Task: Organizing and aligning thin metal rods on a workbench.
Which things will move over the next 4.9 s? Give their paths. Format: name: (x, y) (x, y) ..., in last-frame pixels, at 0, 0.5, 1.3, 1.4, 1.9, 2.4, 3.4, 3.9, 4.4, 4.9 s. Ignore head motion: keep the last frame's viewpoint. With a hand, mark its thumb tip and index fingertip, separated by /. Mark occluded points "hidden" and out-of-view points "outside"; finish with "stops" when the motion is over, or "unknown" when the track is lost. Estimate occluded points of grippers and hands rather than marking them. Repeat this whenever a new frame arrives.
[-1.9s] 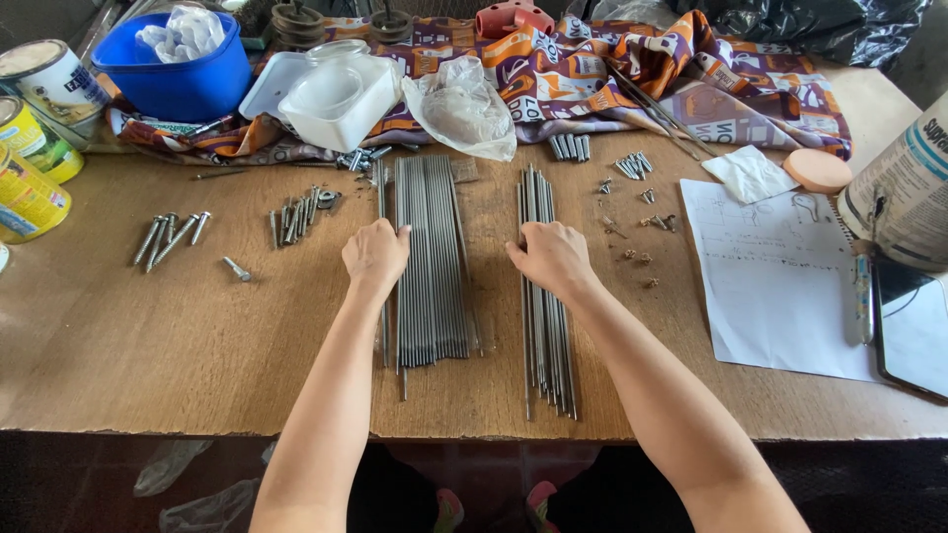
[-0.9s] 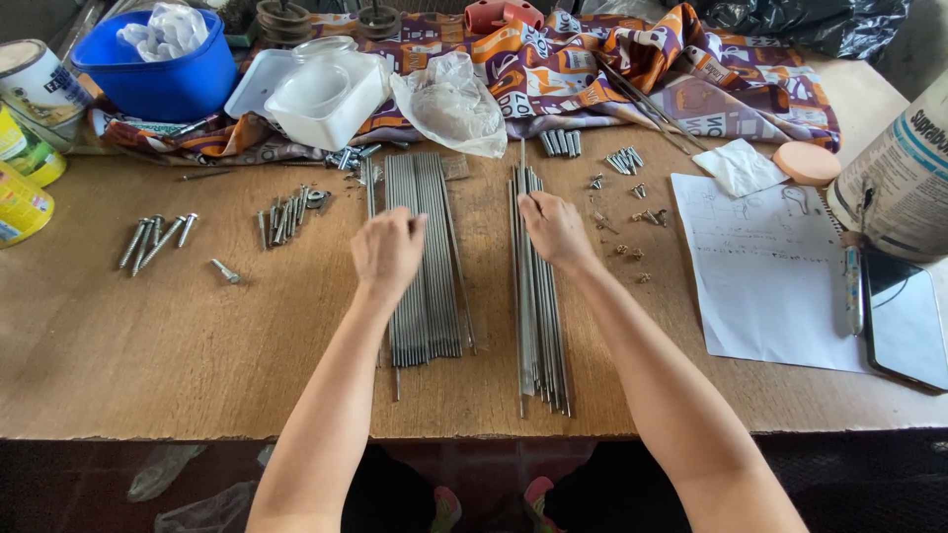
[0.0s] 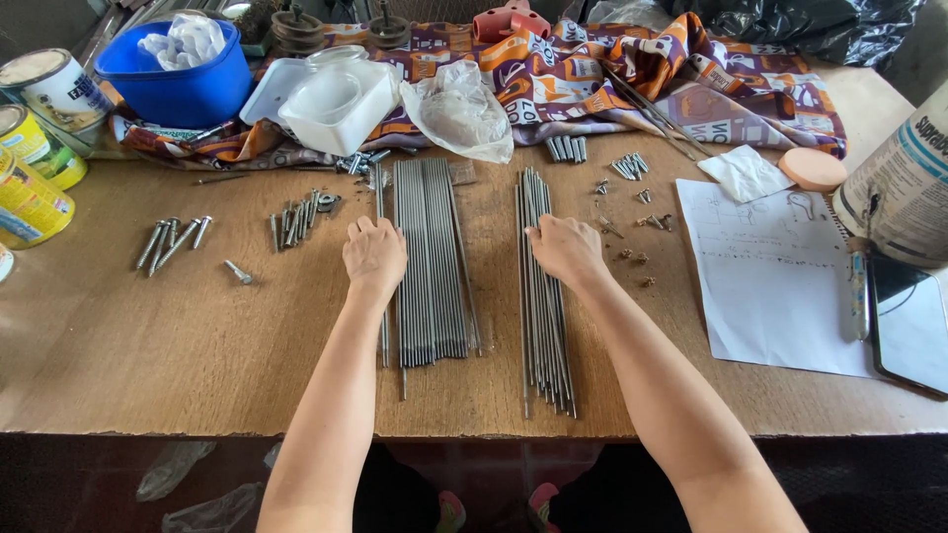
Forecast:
thin gray metal rod: hidden (393, 272) (480, 244) (498, 252) hidden hidden hidden hidden hidden hidden
thin gray metal rod: hidden hidden hidden hidden hidden hidden (396, 261) (450, 262) (467, 268) (515, 267)
left hand: (399, 233)/(387, 240) (399, 247)/(395, 263) (459, 234)/(467, 229) (438, 221)/(435, 220) (406, 229)/(392, 242) (404, 238)/(389, 244) (400, 236)/(388, 246) (448, 228)/(446, 246) (470, 236)/(466, 244) (415, 226)/(409, 232)
right hand: (532, 229)/(546, 248) (533, 228)/(547, 244) (482, 230)/(480, 257) (497, 218)/(496, 245) (536, 236)/(549, 258) (536, 240)/(553, 259) (498, 261)/(506, 254) (485, 240)/(488, 257) (465, 243)/(470, 267) (505, 250)/(526, 266)

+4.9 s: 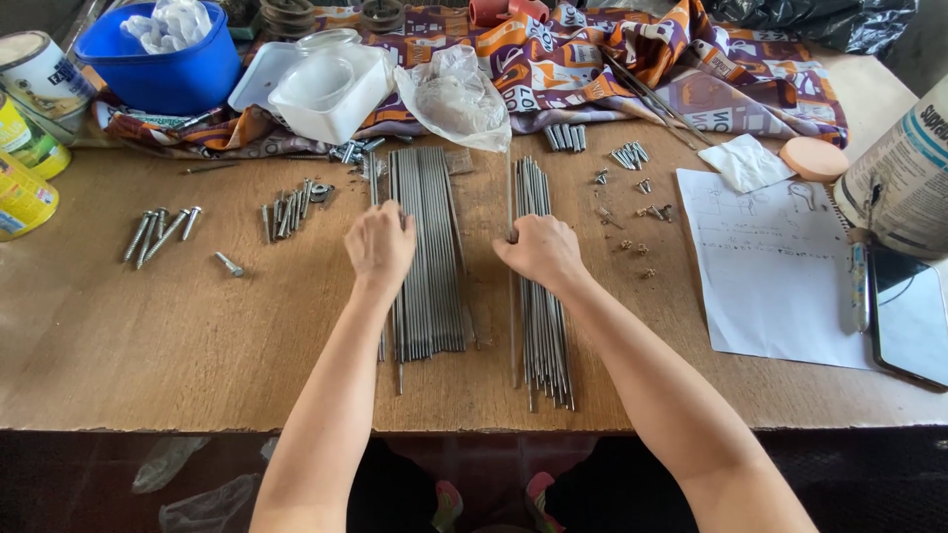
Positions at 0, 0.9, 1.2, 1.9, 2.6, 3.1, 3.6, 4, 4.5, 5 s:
thin gray metal rod: hidden (395, 258) (438, 232) (503, 262) hidden hidden hidden hidden hidden hidden
thin brownish metal rod: (458, 244) (458, 244) (458, 244) (458, 244) (458, 244) (458, 244) (458, 244) (459, 245) (479, 238) (511, 224)
left hand: (409, 218)/(403, 223) (395, 235)/(390, 247) (425, 215)/(424, 230) (404, 222)/(396, 227) (395, 230)/(382, 235) (393, 236)/(383, 240) (439, 225)/(417, 216) (450, 236)/(430, 214) stops
right hand: (501, 242)/(523, 258) (503, 241)/(518, 254) (471, 241)/(479, 261) (499, 245)/(515, 268) (517, 248)/(528, 271) (502, 243)/(515, 261) (469, 267)/(479, 269) (457, 266)/(480, 270) (472, 257)/(491, 273) (508, 224)/(518, 239)

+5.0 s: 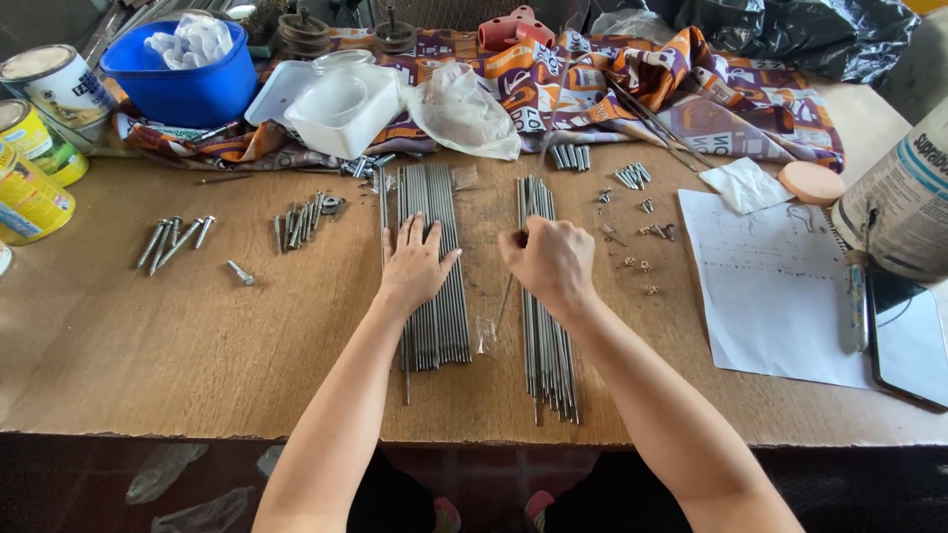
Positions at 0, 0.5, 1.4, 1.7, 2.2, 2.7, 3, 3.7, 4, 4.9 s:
thin gray metal rod: hidden hidden hidden hidden (456, 260) (515, 262) hidden hidden hidden hidden
left hand: (459, 252)/(438, 225) (469, 261)/(442, 251) (432, 247)/(417, 252) (426, 260)/(419, 266) (462, 234)/(463, 254) (439, 232)/(428, 248) (437, 244)/(411, 250) (429, 254)/(418, 264) (426, 252)/(419, 265) (476, 255)/(471, 269)
right hand: (517, 240)/(526, 254) (523, 300)/(534, 312) (507, 269)/(514, 286) (483, 283)/(494, 286) (485, 244)/(486, 263) (514, 233)/(518, 253) (526, 246)/(537, 264) (534, 257)/(544, 264) (527, 261)/(536, 259) (507, 266)/(513, 264)

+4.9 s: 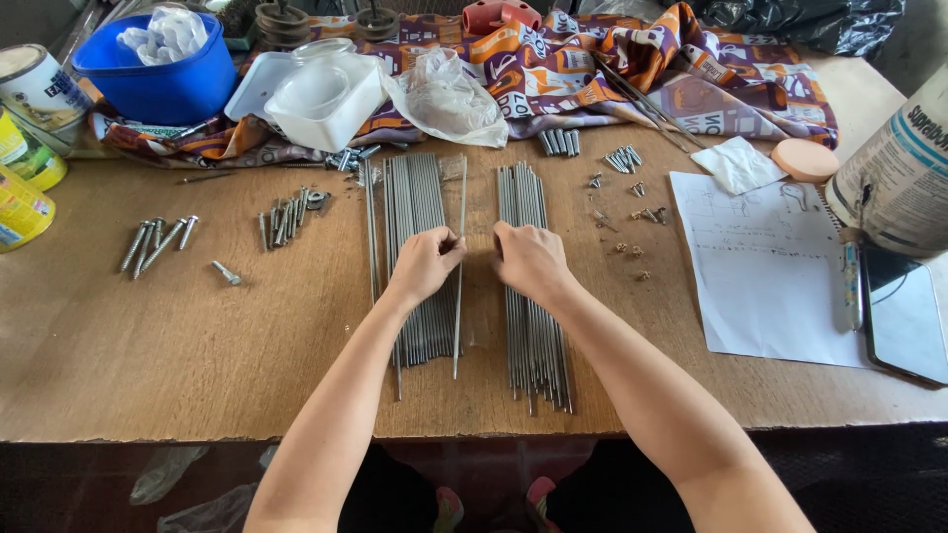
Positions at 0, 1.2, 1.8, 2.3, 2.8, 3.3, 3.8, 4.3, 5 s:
thin gray metal rod: (461, 262) (501, 261) (511, 275) hidden hidden hidden hidden hidden hidden
thin gray metal rod: hidden hidden hidden hidden (439, 254) (510, 260) hidden hidden hidden
thin gray metal rod: hidden hidden hidden hidden hidden hidden hidden (453, 256) (509, 265)
left hand: (465, 245)/(460, 259) (452, 234)/(444, 250) (419, 240)/(402, 248) (418, 249)/(406, 247) (447, 235)/(448, 243) (425, 223)/(408, 237) (415, 236)/(401, 249) (455, 230)/(457, 250) (431, 236)/(424, 248)
right hand: (497, 255)/(502, 252) (495, 236)/(505, 252) (521, 237)/(535, 252) (499, 240)/(513, 253) (476, 236)/(477, 250) (504, 218)/(512, 239) (518, 240)/(529, 256) (481, 240)/(486, 258) (504, 214)/(512, 245)

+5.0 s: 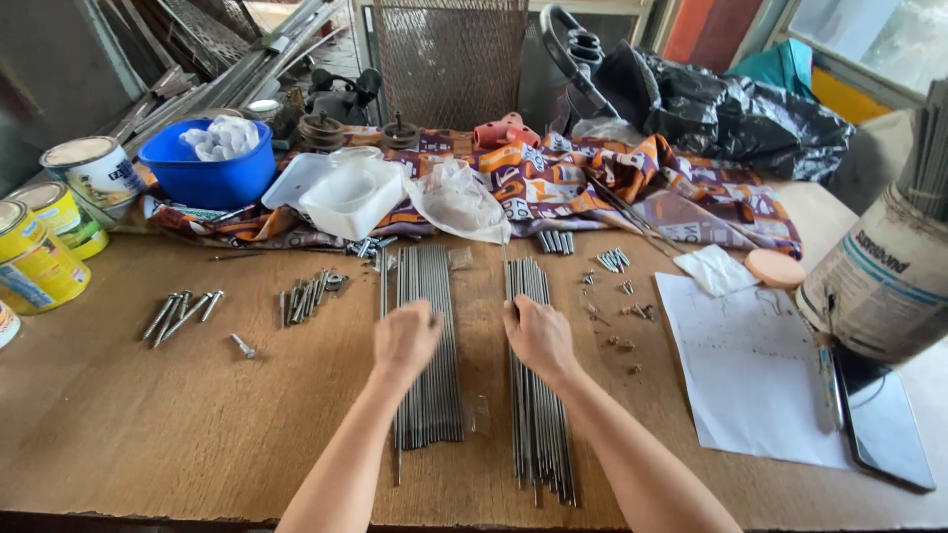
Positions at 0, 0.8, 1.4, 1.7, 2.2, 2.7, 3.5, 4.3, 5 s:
thin gray metal rod: hidden hidden hidden (437, 336) (508, 329) hidden hidden hidden hidden
thin gray metal rod: hidden hidden hidden hidden hidden hidden (455, 332) (515, 358) hidden
left hand: (439, 317)/(431, 329) (430, 325)/(406, 333) (419, 334)/(412, 339) (442, 326)/(432, 335) (460, 317)/(460, 330) (422, 325)/(409, 336) (460, 309)/(459, 330) (425, 319)/(408, 330) (410, 322)/(406, 335)
right hand: (508, 301)/(514, 329) (520, 315)/(529, 336) (479, 329)/(492, 341) (475, 329)/(486, 342) (502, 309)/(505, 332) (528, 321)/(536, 344) (486, 312)/(493, 335) (516, 313)/(525, 327) (513, 316)/(525, 329)

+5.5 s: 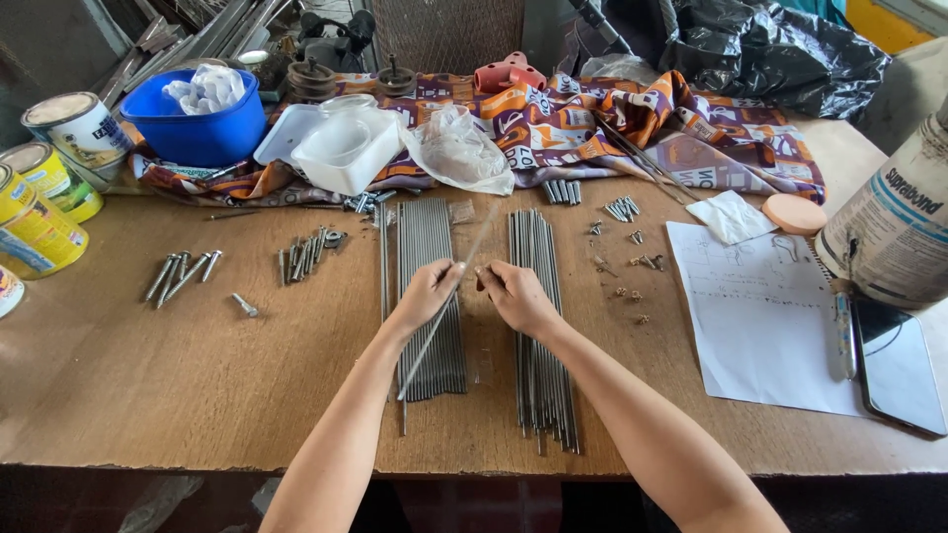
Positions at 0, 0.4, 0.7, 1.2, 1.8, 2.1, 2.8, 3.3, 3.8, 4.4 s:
thin gray metal rod: (452, 293) (480, 296) (518, 300) hidden hidden hidden hidden hidden hidden hidden
thin gray metal rod: (385, 298) (385, 298) (385, 298) (385, 298) (385, 297) (387, 296) (390, 277) (460, 285) (509, 295) hidden
left hand: (463, 268)/(460, 291) (478, 283)/(478, 298) (456, 279)/(448, 290) (412, 274)/(402, 280) (391, 273)/(379, 282) (389, 264)/(380, 279) (404, 234)/(409, 252) (456, 260)/(450, 272) (411, 259)/(404, 268) (388, 273)/(381, 283)
right hand: (480, 270)/(483, 293) (491, 262)/(485, 283) (513, 259)/(520, 279) (520, 273)/(533, 289) (485, 284)/(492, 287) (434, 334)/(435, 313) (432, 337)/(428, 317) (464, 274)/(466, 301) (505, 276)/(515, 302) (535, 286)/(541, 303)

